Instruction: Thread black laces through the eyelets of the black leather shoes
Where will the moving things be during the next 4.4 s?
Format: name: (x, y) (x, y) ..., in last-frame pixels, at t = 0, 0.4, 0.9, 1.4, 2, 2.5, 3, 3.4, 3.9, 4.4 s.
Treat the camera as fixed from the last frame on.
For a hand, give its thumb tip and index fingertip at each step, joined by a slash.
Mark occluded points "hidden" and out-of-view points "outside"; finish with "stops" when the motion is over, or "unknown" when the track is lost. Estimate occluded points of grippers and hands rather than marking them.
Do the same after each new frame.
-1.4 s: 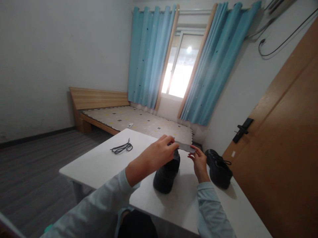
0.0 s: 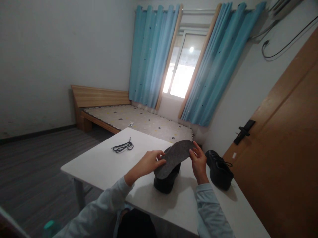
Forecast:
gray insole: (174, 159) (156, 143) (130, 143) (127, 143) (127, 144) (127, 144) (127, 144) (127, 144) (127, 144) hidden
black leather shoe without laces: (166, 177) (166, 177) (166, 177) (166, 177) (172, 172) (173, 169) (173, 167) (167, 165) (146, 144) (129, 140)
left hand: (165, 160)/(166, 157) (146, 146)/(146, 146) (125, 145)/(122, 145) (126, 146)/(122, 142) (174, 182)/(175, 169) (173, 188)/(175, 176) (171, 181)/(175, 172) (164, 170)/(169, 162) (141, 150)/(146, 146) (123, 145)/(126, 142)
right hand: (191, 150)/(195, 142) (184, 154)/(187, 145) (181, 159)/(180, 155) (179, 160)/(177, 157) (179, 159)/(177, 157) (181, 157)/(178, 153) (185, 153)/(181, 153) (186, 154)/(182, 153) (185, 155)/(182, 155) (183, 156)/(180, 158)

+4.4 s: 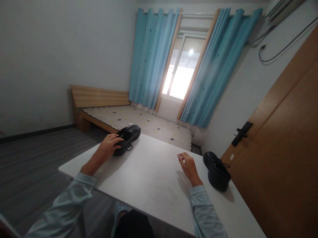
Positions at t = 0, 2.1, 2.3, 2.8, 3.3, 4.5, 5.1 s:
black leather shoe with laces: (217, 171) (217, 171) (217, 171) (215, 168) (214, 167) (174, 160) (169, 165)
left hand: (121, 145)/(123, 142) (184, 161)/(184, 161) (182, 161)/(183, 160) (179, 163)/(181, 163) (178, 163)/(181, 162) (170, 151)/(169, 151) (171, 156)/(170, 150)

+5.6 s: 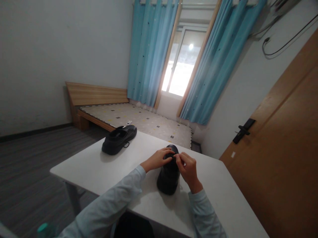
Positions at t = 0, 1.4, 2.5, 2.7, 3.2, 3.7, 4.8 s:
black shoelace: (173, 156) (178, 157) (179, 160) (173, 158) (165, 150) (169, 156) (172, 157)
left hand: (172, 159)/(175, 153) (171, 160)/(173, 153) (171, 157)/(172, 155) (170, 156)/(170, 155) (154, 142)/(154, 143) (160, 144)/(159, 143) (171, 160)/(172, 157)
right hand: (177, 156)/(174, 160) (189, 152)/(189, 153) (180, 155)/(180, 156) (178, 156)/(177, 159) (175, 162)/(174, 157) stops

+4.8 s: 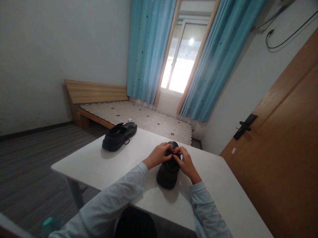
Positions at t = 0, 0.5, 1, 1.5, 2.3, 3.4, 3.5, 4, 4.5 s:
black shoelace: (173, 153) (173, 153) (173, 153) (173, 153) (177, 154) (180, 151) (180, 152) (179, 159) (176, 153)
left hand: (171, 155)/(173, 152) (171, 155)/(172, 152) (171, 155)/(173, 153) (172, 154)/(172, 153) (171, 154)/(173, 153) (171, 153)/(173, 151) (171, 152)/(171, 150) (166, 140)/(165, 142) (173, 156)/(175, 148)
right hand: (175, 155)/(175, 154) (174, 156)/(176, 154) (175, 156)/(174, 154) (175, 155)/(175, 154) (178, 152)/(175, 149) (193, 145)/(191, 146) (194, 145)/(192, 145) (188, 148)/(190, 149) (178, 150)/(179, 152)

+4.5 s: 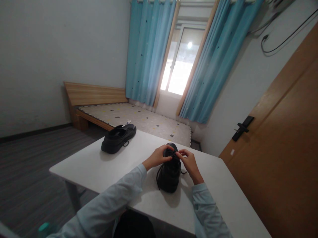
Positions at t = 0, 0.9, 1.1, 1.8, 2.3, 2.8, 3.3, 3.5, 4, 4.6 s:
black shoelace: (175, 155) (175, 154) (175, 154) (176, 155) (176, 154) (177, 153) (175, 156) (172, 154) (170, 153) (168, 153)
left hand: (171, 158)/(173, 150) (171, 158)/(173, 151) (171, 158)/(173, 152) (171, 158)/(173, 152) (170, 158)/(172, 152) (170, 158)/(172, 153) (171, 154)/(172, 153) (171, 155)/(170, 153) (171, 154)/(170, 153) (170, 151)/(169, 151)
right hand: (176, 152)/(177, 154) (176, 152)/(177, 154) (177, 152)/(177, 153) (178, 152)/(181, 149) (179, 151)/(183, 150) (180, 152)/(182, 152) (176, 153)/(178, 149) (172, 157)/(174, 149) stops

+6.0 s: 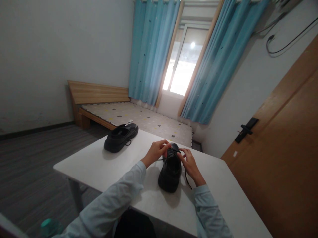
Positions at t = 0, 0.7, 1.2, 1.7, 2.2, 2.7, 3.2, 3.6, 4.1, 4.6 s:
black shoelace: (172, 153) (179, 157) (179, 155) (182, 151) (183, 151) (183, 151) (184, 153) (174, 153) (171, 153) (170, 153)
left hand: (171, 145)/(170, 149) (175, 160)/(175, 148) (174, 159)/(174, 148) (173, 159)/(174, 148) (173, 159)/(174, 149) (173, 159)/(174, 149) (174, 158)/(174, 149) (170, 151)/(171, 148) stops
right hand: (178, 153)/(177, 150) (178, 152)/(179, 155) (179, 149)/(179, 150) (189, 149)/(191, 145) (189, 148)/(191, 148) (190, 149)/(190, 149) (193, 153)/(190, 151) (178, 155)/(179, 149) (174, 160)/(176, 148) (174, 159)/(176, 149)

